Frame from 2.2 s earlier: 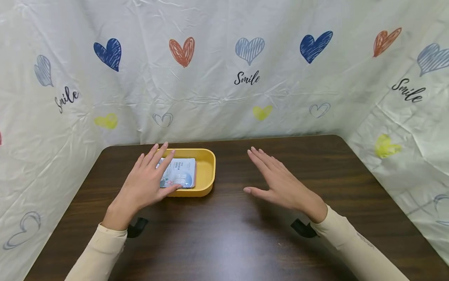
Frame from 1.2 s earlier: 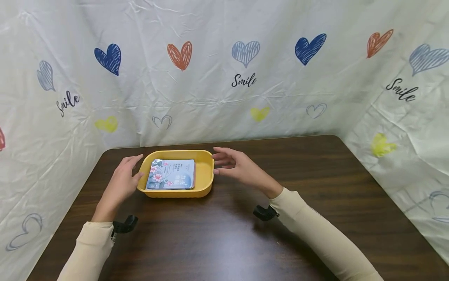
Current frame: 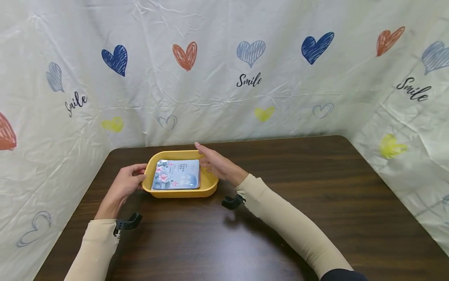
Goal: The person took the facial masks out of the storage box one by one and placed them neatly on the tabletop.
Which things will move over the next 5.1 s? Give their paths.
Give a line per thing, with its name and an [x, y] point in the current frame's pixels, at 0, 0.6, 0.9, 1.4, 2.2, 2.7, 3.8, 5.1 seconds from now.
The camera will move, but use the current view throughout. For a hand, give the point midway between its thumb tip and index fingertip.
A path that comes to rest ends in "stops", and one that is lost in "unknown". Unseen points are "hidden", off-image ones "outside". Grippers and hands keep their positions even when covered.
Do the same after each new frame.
blue floral facial mask packet: [177, 174] [177, 174] [176, 175] [175, 175] [173, 177] [172, 175] [178, 168] [225, 163]
right hand: [202, 149] [200, 151] [198, 151] [199, 153] [195, 164] [192, 169] [197, 163] [246, 157]

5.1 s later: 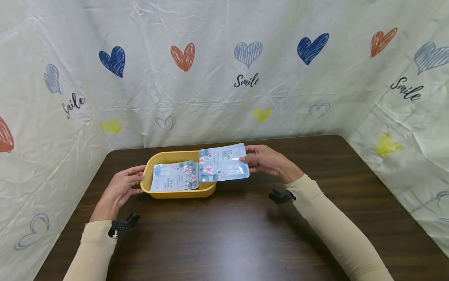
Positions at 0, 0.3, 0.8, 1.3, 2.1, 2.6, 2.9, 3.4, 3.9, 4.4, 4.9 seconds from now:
blue floral facial mask packet: [224, 162] [240, 160] [247, 166] [244, 173] stops
right hand: [244, 157] [260, 155] [266, 161] [264, 166] [268, 159] [255, 156] [241, 155] [221, 152] [207, 155] [195, 158] [190, 162]

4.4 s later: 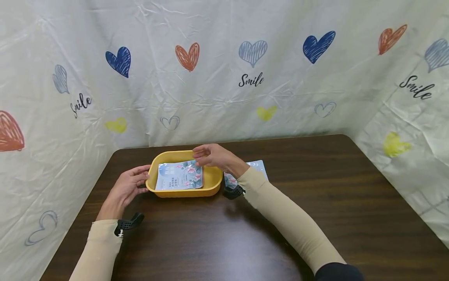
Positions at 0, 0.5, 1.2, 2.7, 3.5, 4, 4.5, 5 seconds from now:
blue floral facial mask packet: [180, 176] [180, 176] [176, 174] [176, 174] [195, 164] [217, 163] [241, 161] [262, 161]
right hand: [199, 158] [195, 161] [200, 161] [192, 172] [215, 162] [237, 158] [262, 156] [284, 155]

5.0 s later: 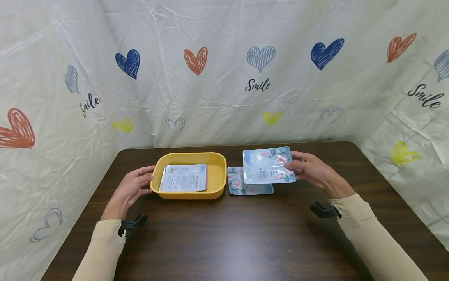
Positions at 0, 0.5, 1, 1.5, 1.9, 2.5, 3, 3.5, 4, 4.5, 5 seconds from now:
blue floral facial mask packet: [268, 165] [285, 168] [298, 173] [295, 176] stops
right hand: [289, 159] [308, 162] [319, 167] [318, 169] unknown

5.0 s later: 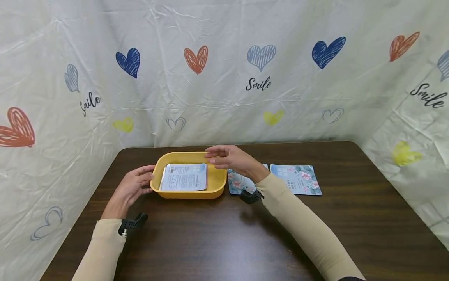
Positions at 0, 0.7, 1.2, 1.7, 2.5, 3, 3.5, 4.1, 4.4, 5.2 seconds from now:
pale blue facial mask packet with printed text: [184, 177] [184, 177] [181, 178] [182, 178] [181, 178] [180, 177] [182, 174] [192, 171] [200, 169] [227, 175]
right hand: [214, 157] [201, 164] [201, 164] [202, 164] [204, 164] [198, 171] [198, 171] [209, 166] [219, 164] [248, 170]

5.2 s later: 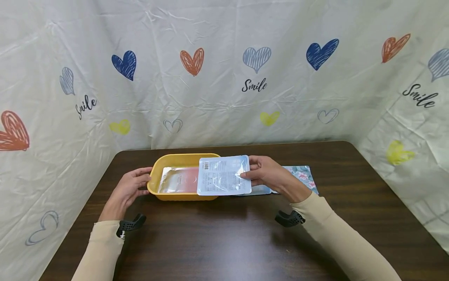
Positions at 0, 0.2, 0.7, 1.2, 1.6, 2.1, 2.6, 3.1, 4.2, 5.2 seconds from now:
pale blue facial mask packet with printed text: [224, 176] [229, 178] [243, 192] [252, 204] [252, 212] [251, 216] [249, 220] stops
right hand: [245, 170] [252, 172] [266, 180] [276, 192] [275, 200] [276, 205] [279, 197] [266, 177] [215, 162] [199, 165]

